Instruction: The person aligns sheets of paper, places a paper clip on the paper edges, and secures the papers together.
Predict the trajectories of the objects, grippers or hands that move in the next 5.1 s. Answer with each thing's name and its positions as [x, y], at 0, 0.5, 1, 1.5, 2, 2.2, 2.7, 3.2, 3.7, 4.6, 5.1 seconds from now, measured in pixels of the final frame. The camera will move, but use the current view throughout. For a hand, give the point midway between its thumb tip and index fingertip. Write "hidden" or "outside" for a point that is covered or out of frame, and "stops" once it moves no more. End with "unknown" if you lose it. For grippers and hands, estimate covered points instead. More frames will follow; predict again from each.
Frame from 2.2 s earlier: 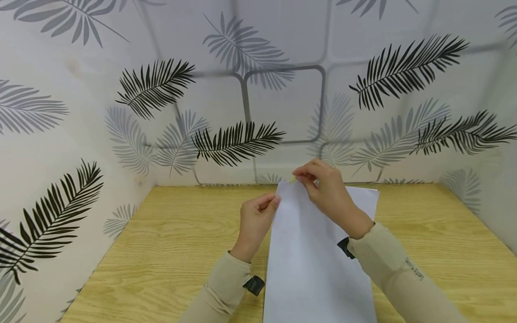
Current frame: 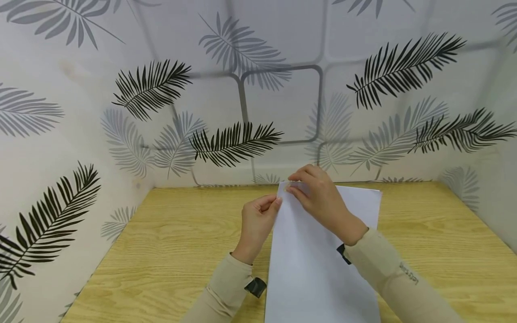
stack of white paper sheets: [324, 256] [325, 255] [325, 255] [322, 256] [320, 255] [318, 254] [316, 252] [315, 250] [315, 249] [313, 235] [309, 230]
yellow paper clip: [287, 186] [286, 187] [285, 188] [284, 189] [281, 188] [279, 187] [275, 186] [272, 184] [270, 183] [270, 168] [267, 165]
left hand: [282, 196] [282, 196] [283, 197] [279, 197] [276, 197] [275, 196] [271, 196] [269, 194] [267, 194] [267, 212] [266, 215]
right hand: [288, 184] [286, 185] [286, 186] [303, 176] [358, 170] [362, 177] [350, 219] [346, 238] [350, 248] [344, 232] [339, 226]

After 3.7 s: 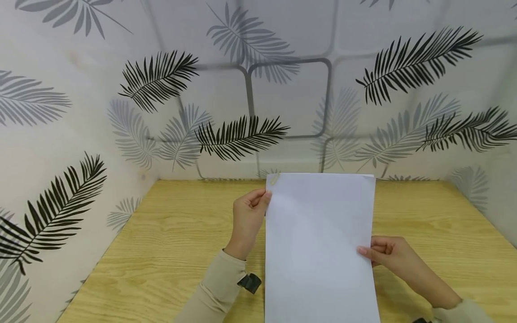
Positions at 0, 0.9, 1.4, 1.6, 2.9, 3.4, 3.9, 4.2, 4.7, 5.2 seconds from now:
stack of white paper sheets: [319, 246] [317, 232] [313, 226] [311, 225] [309, 232] [307, 233] [305, 236] stops
yellow paper clip: [275, 179] [276, 163] [272, 160] [271, 160] [272, 174] [273, 178] [274, 183] [275, 186] [273, 188] [271, 193]
left hand: [272, 189] [272, 208] [270, 210] [270, 210] [269, 208] [269, 209] [270, 215] [272, 217] [275, 227] [276, 232]
right hand: [355, 246] [349, 229] [344, 223] [343, 220] [337, 221] [335, 222] [333, 225] [332, 226] stops

